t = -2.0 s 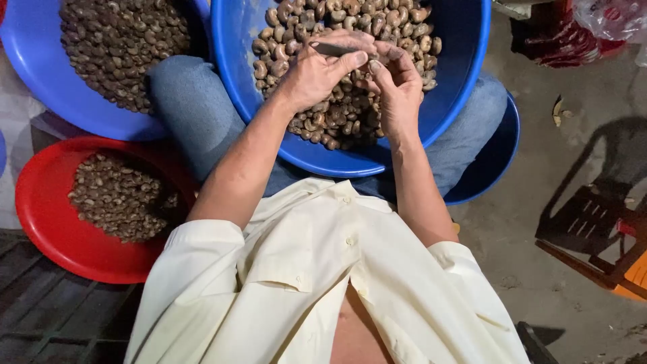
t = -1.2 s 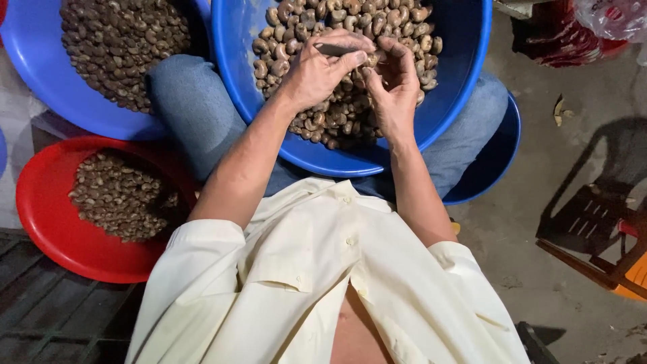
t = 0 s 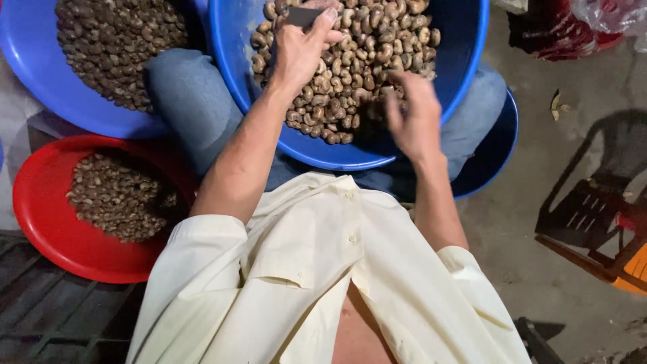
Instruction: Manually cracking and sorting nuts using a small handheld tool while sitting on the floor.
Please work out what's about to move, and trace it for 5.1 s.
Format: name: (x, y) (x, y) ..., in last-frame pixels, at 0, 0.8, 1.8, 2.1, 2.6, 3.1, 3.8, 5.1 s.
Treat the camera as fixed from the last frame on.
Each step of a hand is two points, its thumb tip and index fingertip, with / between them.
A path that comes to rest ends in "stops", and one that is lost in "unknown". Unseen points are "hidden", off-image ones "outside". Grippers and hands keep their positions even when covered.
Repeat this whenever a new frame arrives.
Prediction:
small flat metal blade: (304, 17) (302, 26) (302, 16) (305, 15) (311, 19) (324, 40) (318, 33) (316, 37)
left hand: (330, 18)/(334, 5) (330, 23)/(335, 12) (325, 17)/(331, 3) (327, 18)/(332, 5) (330, 24)/(335, 8) (346, 44)/(354, 34) (344, 39)/(353, 29) (347, 40)/(359, 30)
right hand: (395, 98)/(395, 73) (420, 230)/(367, 198) (370, 65)/(372, 46) (343, 57)/(349, 46) (332, 68)/(338, 52) (363, 42)/(358, 28) (353, 48)/(356, 28) (366, 44)/(358, 25)

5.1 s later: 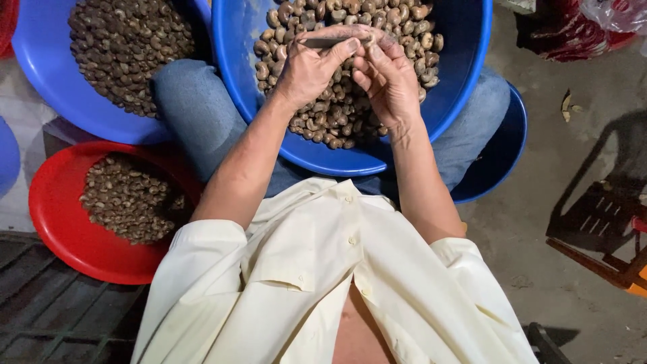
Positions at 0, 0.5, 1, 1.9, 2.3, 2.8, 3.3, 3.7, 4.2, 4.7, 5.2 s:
brown cashew nut: (367, 42) (367, 49) (371, 43) (362, 50) (393, 43) hidden hidden hidden hidden hidden hidden
left hand: (356, 45)/(367, 35) (357, 49)/(366, 41) (356, 46)/(365, 34) (356, 53)/(365, 46) (351, 43)/(359, 31) (343, 38)/(352, 31) (340, 48)/(346, 40) (345, 46)/(348, 36) (347, 50)/(355, 37) stops
right hand: (374, 48)/(366, 30) (367, 52)/(373, 42) (364, 50)/(374, 39) (358, 55)/(361, 40) (391, 46)/(392, 39) (520, 123)/(526, 117) (381, 44)/(389, 18) (370, 53)/(371, 32) (368, 50)/(361, 44) (363, 56)/(367, 46) (366, 54)/(369, 46)

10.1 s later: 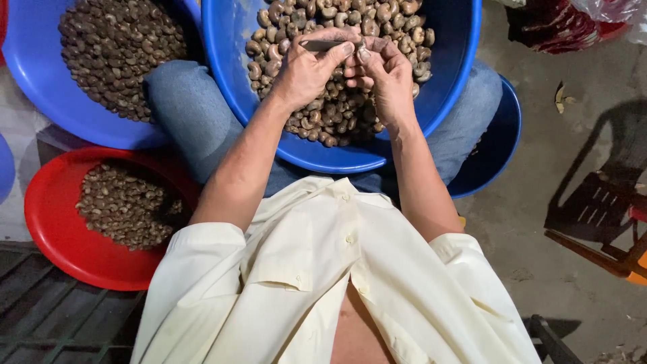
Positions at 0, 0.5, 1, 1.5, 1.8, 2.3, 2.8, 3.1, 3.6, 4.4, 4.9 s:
brown cashew nut: (360, 47) (359, 45) (360, 45) (354, 51) (358, 53) (360, 49) (361, 48) (362, 44) (362, 44) (362, 46) (388, 48)
right hand: (364, 52)/(359, 43) (364, 52)/(360, 44) (363, 54)/(365, 44) (357, 61)/(362, 51) (357, 58)/(364, 48) (361, 55)/(368, 44) (359, 55)/(370, 43) (364, 50)/(372, 40) (366, 51)/(375, 41) (364, 53)/(367, 39) (384, 49)/(391, 43)

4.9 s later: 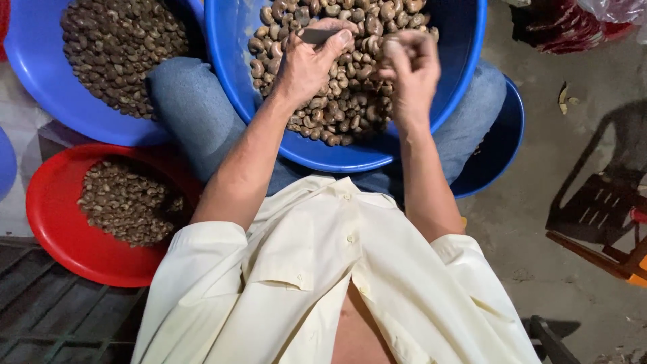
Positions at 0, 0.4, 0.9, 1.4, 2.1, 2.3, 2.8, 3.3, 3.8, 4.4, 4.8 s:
small flat metal blade: (318, 35) (314, 32) (314, 33) (321, 28) (321, 40) (318, 37) (318, 37) (324, 43) stops
brown cashew nut: hidden hidden hidden hidden (370, 35) (365, 41) (365, 41) (362, 49) stops
left hand: (345, 38)/(351, 28) (338, 32)/(342, 23) (336, 33)/(341, 21) (338, 32)/(347, 18) (352, 43)/(361, 34) (350, 38)/(360, 26) (350, 38)/(361, 27) (353, 47)/(361, 36) (353, 50)/(359, 38) (353, 56)/(362, 49) (353, 49)/(360, 38)
right hand: (389, 44)/(396, 38) (530, 104)/(542, 100) (445, 68)/(447, 58) (355, 54)/(355, 48) (379, 45)/(370, 39) (374, 51)/(368, 42) (374, 52)/(365, 40) (358, 59)/(370, 46) stops

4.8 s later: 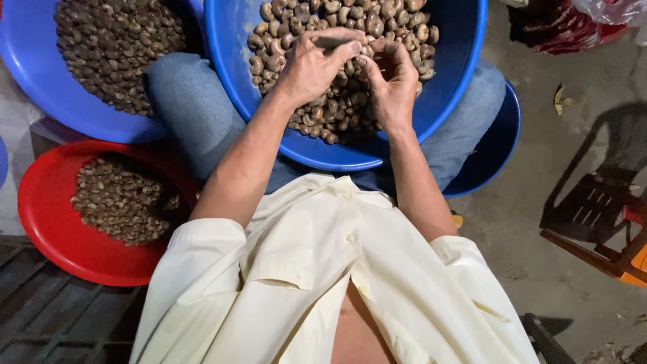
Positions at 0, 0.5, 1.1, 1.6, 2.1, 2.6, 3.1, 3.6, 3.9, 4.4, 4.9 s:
small flat metal blade: (332, 42) (320, 28) (321, 29) (327, 32) (332, 40) (335, 44) stops
brown cashew nut: (364, 54) (470, 54) hidden hidden hidden hidden hidden hidden hidden hidden hidden
left hand: (356, 49)/(363, 37) (343, 28)/(349, 19) (343, 32)/(350, 23) (343, 38)/(350, 26) (355, 45)/(364, 35) (361, 52)/(370, 43) (357, 45)/(366, 37) (359, 49)/(372, 37) (361, 49)/(371, 40) (361, 46)/(372, 36) (364, 50)/(372, 45)
right hand: (360, 60)/(372, 48) (466, 62)/(481, 59) (490, 96)/(492, 89) (381, 58)/(382, 50) (376, 50)/(372, 45) (378, 53)/(369, 40) (381, 55)/(373, 45) (380, 53)/(372, 36) (381, 52)/(374, 35) (375, 59)/(374, 35) (370, 62)/(374, 34)

